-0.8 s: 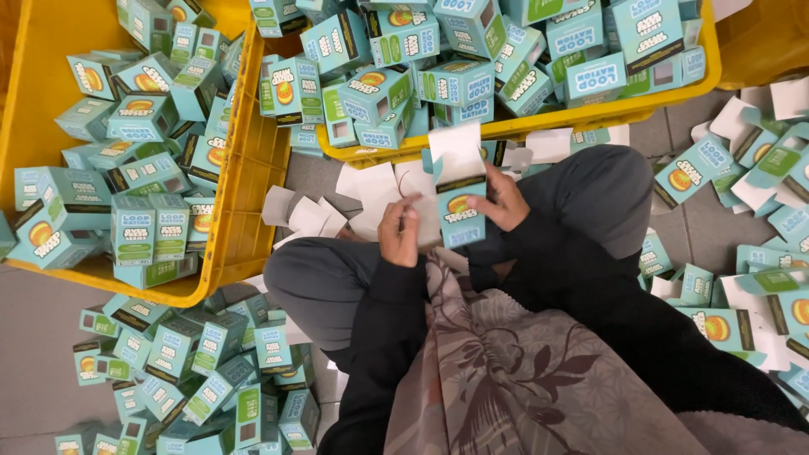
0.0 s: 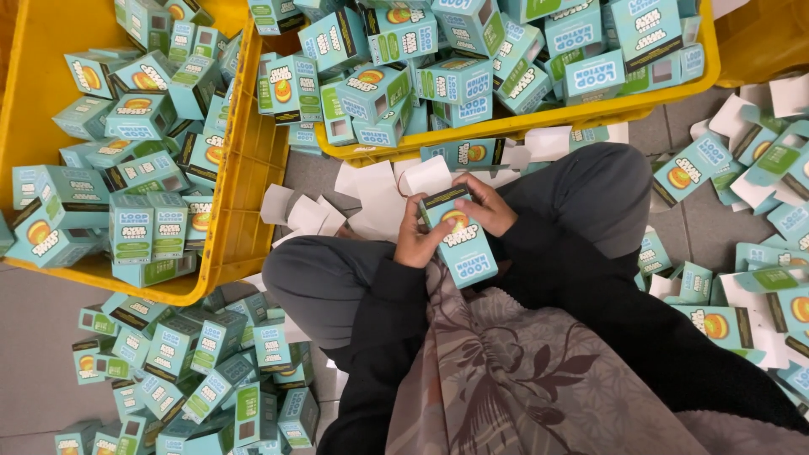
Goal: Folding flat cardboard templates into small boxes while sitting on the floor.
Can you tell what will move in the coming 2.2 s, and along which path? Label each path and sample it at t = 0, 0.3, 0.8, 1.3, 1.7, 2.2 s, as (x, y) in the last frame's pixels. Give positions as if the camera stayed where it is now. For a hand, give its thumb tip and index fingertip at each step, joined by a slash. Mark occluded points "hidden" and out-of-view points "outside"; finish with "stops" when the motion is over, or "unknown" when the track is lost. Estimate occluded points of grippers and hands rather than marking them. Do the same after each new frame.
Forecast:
teal printed cardboard box: (458, 231) (457, 237) (439, 225) stops
left hand: (455, 219)/(433, 194) (444, 214)/(436, 204) (474, 229)/(402, 180) (464, 234)/(416, 181) stops
right hand: (455, 206)/(449, 193) (453, 199)/(457, 202) (439, 206)/(463, 166) (449, 184)/(443, 178) (450, 191)/(443, 183) (446, 189)/(441, 185)

